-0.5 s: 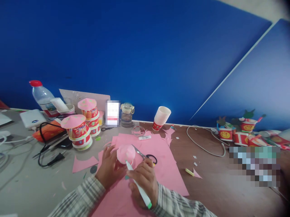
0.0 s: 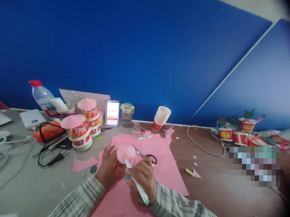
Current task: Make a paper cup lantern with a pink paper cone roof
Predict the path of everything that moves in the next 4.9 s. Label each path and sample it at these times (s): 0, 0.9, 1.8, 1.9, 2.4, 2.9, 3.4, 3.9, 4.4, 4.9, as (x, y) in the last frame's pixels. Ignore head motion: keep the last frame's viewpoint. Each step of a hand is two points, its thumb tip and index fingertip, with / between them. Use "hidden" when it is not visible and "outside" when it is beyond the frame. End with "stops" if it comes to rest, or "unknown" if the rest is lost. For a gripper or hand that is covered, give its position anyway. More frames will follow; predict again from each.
white marker with green end: (137, 182) (140, 186) (140, 186) (139, 186) (142, 182) (139, 188) (137, 194) (138, 187) (148, 157) (152, 150)
left hand: (123, 165)/(124, 151) (126, 167)/(123, 151) (127, 167)/(123, 150) (127, 167)/(123, 150) (128, 166)/(124, 151) (127, 167)/(123, 150) (123, 164)/(124, 151) (126, 164)/(125, 153) (125, 160)/(120, 146) (123, 160)/(117, 143)
right hand: (128, 179)/(125, 173) (130, 183)/(127, 175) (131, 181)/(128, 174) (130, 183)/(128, 175) (134, 177)/(130, 170) (130, 184)/(128, 176) (128, 195)/(124, 183) (130, 187)/(128, 175) (142, 157)/(144, 143) (147, 151)/(145, 142)

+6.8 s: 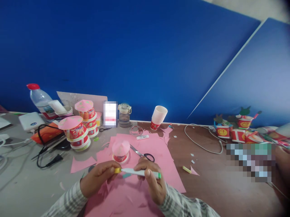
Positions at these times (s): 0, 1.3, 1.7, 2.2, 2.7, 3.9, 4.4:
white marker with green end: hidden (144, 156) (145, 153) (138, 165) (144, 157) stops
yellow marker cap: (117, 171) (128, 157) (134, 154) (128, 163) (130, 162) stops
white glue stick: (143, 137) (143, 137) (143, 137) (143, 137) (140, 138) (118, 161) (117, 163)
left hand: (116, 168)/(120, 173) (109, 159)/(113, 156) (111, 158)/(113, 150) (109, 153)/(111, 148) (107, 150)/(108, 143) (108, 161)/(114, 157) (111, 167)/(116, 158)
right hand: (149, 170)/(134, 170) (148, 150)/(140, 156) (147, 155)/(142, 152) (144, 162)/(139, 157) (144, 140)/(141, 135) (124, 163)/(119, 157) (125, 166)/(120, 159)

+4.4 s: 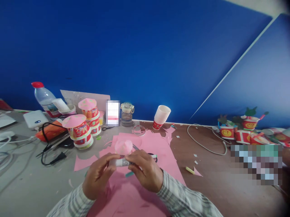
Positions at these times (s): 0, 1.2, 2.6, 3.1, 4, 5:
white glue stick: (121, 162) (127, 160) (141, 138) (142, 138) (142, 138) (141, 141)
left hand: (114, 166)/(119, 157) (109, 172)/(112, 148) (126, 165)/(121, 145) (124, 172)/(119, 145) (113, 158)/(114, 151) (127, 165)/(124, 153)
right hand: (129, 165)/(124, 158) (133, 161)/(128, 153) (145, 138)/(144, 139) (149, 137)/(147, 136) (148, 136)/(146, 136) (143, 140)/(143, 137)

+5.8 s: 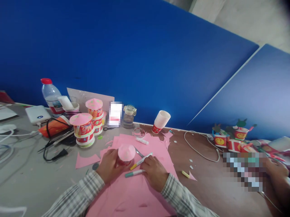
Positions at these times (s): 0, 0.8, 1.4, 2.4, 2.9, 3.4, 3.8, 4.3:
white marker with green end: (141, 161) (141, 161) (141, 161) (141, 161) (141, 159) (143, 160) (148, 149) (156, 156)
yellow marker cap: (133, 167) (133, 167) (133, 167) (133, 167) (136, 161) stops
teal marker cap: (129, 175) (126, 170) (126, 178) (126, 181) stops
right hand: (141, 172)/(140, 172) (140, 173)/(138, 172) (144, 175)/(138, 175) (140, 167)/(138, 165) (141, 162)/(138, 160) (142, 161)/(142, 160) (150, 153)/(146, 148) (153, 153)/(148, 146)

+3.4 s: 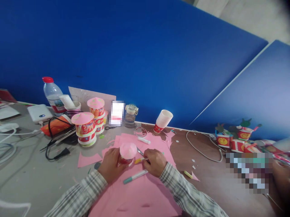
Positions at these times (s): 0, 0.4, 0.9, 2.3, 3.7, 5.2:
white marker with green end: (145, 159) (150, 149) (159, 157) (147, 153) (139, 162) (143, 159)
yellow marker cap: (138, 162) (137, 161) (137, 161) (137, 161) (132, 167) (133, 166)
left hand: (128, 163)/(124, 158) (129, 162)/(124, 160) (132, 163)/(127, 156) (129, 162)/(125, 155) (128, 169)/(125, 154) (125, 175)/(118, 172)
right hand: (144, 160)/(144, 159) (152, 152)/(148, 148) (156, 153)/(151, 146) (152, 156)/(146, 153) (141, 162)/(136, 161) (140, 177)/(140, 176)

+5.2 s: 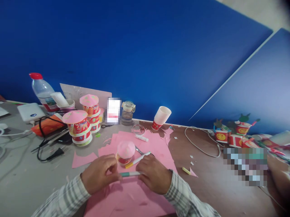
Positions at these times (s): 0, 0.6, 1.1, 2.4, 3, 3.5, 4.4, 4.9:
white marker with yellow end: (135, 174) (143, 166) (171, 161) (147, 179) (145, 173) (145, 173) (144, 174) (146, 172)
teal marker cap: (125, 174) (117, 172) (123, 180) stops
left hand: (121, 174)/(114, 172) (119, 175)/(118, 174) (120, 175)/(117, 174) (128, 162)/(125, 147) stops
right hand: (137, 176)/(137, 174) (145, 169)/(144, 170) (173, 154)/(163, 153) (139, 172)/(136, 168) (138, 165)/(135, 163) stops

